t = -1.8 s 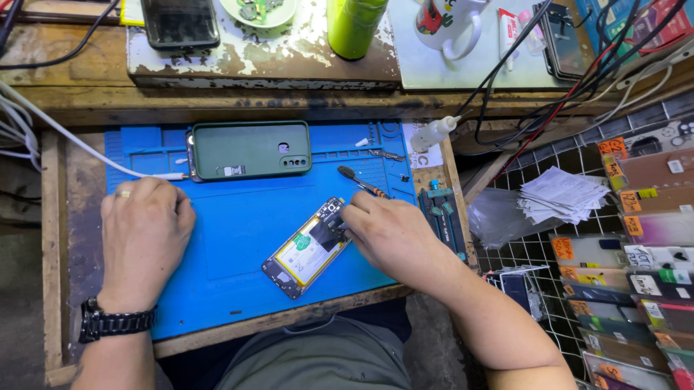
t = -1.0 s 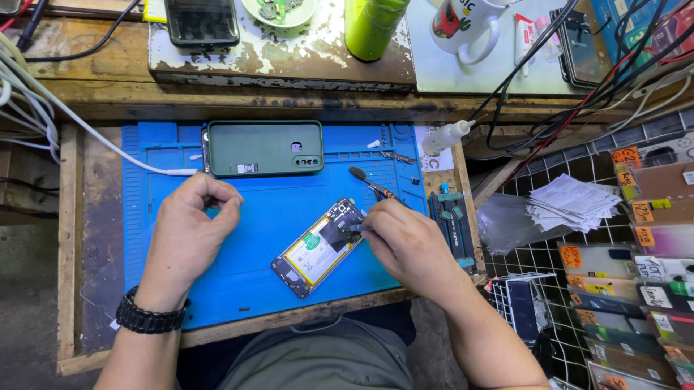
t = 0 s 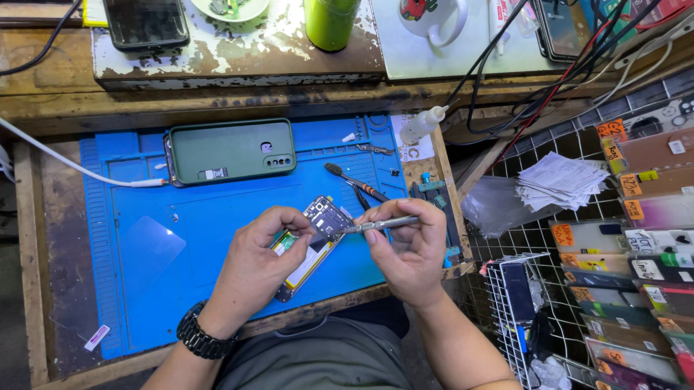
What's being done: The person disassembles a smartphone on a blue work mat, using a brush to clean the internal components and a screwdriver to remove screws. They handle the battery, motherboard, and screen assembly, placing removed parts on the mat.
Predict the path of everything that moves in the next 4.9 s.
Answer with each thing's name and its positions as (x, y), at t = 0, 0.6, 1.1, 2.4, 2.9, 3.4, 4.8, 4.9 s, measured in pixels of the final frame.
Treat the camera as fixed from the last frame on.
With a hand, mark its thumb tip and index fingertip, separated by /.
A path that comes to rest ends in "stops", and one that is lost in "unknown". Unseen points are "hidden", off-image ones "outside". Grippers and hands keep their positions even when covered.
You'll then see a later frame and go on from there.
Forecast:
silver precision screwdriver: (380, 225) (375, 228) (368, 229) (361, 213) hidden hidden hidden hidden
left hand: (308, 239)/(306, 228) (320, 247)/(315, 232) (324, 243)/(322, 231) (324, 226)/(333, 201) (323, 226)/(331, 204) (275, 235)/(273, 221) (167, 224)/(165, 216) (171, 223)/(167, 217)
right hand: (369, 237)/(400, 202) (365, 242)/(395, 204) (360, 240)/(384, 202) (349, 211)/(355, 185) (342, 215)/(351, 204) (338, 212)/(345, 202) (331, 208)/(342, 202) (340, 209)/(341, 202)

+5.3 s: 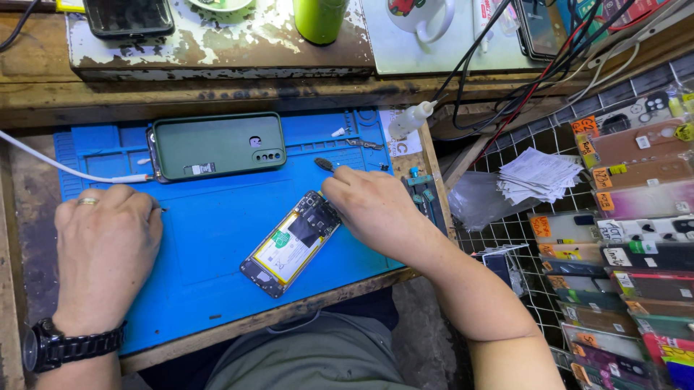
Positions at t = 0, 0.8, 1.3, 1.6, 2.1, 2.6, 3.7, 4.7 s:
opened smartphone with exposed battery: (291, 244) (291, 244) (291, 244) (291, 244) (291, 244) (291, 244) (293, 236) (296, 223)
silver precision screwdriver: hidden (382, 195) (384, 194) (391, 198) (394, 202) (409, 211) (349, 221) hidden
left hand: (156, 211)/(147, 217) (205, 217)/(193, 215) (227, 224)/(220, 216) (245, 225)/(243, 219) (296, 227)/(291, 220) (248, 227)/(249, 218) (248, 273)/(259, 247) (249, 270)/(256, 240)
right hand: (337, 203)/(340, 197) (381, 199)/(384, 197) (384, 199)/(393, 189) (385, 205)/(406, 186) (386, 209)/(419, 185) (398, 213)/(417, 184) (334, 250)/(329, 214) (370, 286)/(348, 252)

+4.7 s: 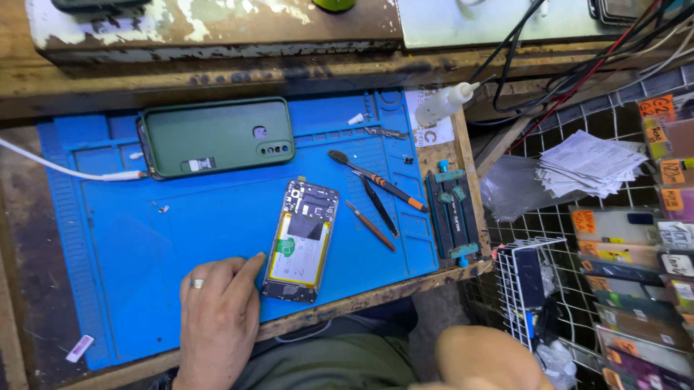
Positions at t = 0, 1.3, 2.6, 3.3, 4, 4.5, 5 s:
opened smartphone with exposed battery: (300, 242) (300, 242) (306, 244) (303, 262) (296, 265) stops
green phone case: (219, 138) (219, 138) (219, 138) (219, 138) (355, 116) (373, 156) (370, 160)
black phone back cover: hidden hidden hidden hidden (202, 138) (202, 140) (209, 155)
left hand: (250, 284)/(258, 252) (309, 287)/(286, 240) (296, 246)/(287, 219) (289, 264)/(308, 234) (121, 177)/(105, 160) (137, 142)/(118, 108) (136, 148)/(130, 115)
right hand: (385, 343)/(359, 304) (352, 269)/(348, 228) (345, 306)/(335, 247) (302, 146)/(310, 130) (415, 124)/(420, 117) (424, 179)/(440, 156) (390, 185)/(392, 167)

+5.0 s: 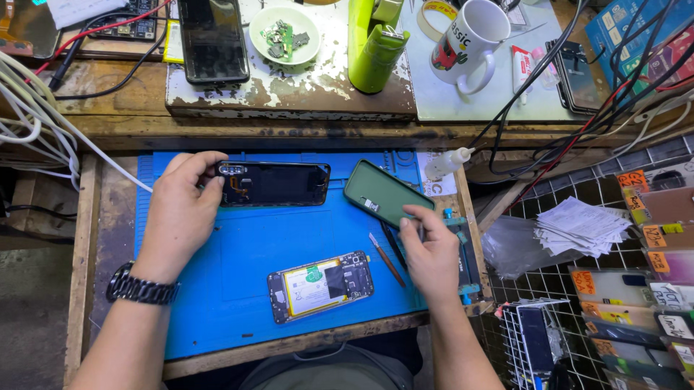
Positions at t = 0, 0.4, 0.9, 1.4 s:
black phone back cover: (272, 184) (318, 198) (334, 225) (316, 211)
left hand: (221, 178)/(222, 155) (258, 200)/(258, 180) (332, 246)/(336, 224) (324, 235)/(323, 223)
right hand: (403, 219)/(404, 206) (344, 235)/(348, 197) (347, 226)/(353, 213) (363, 240)/(371, 222)

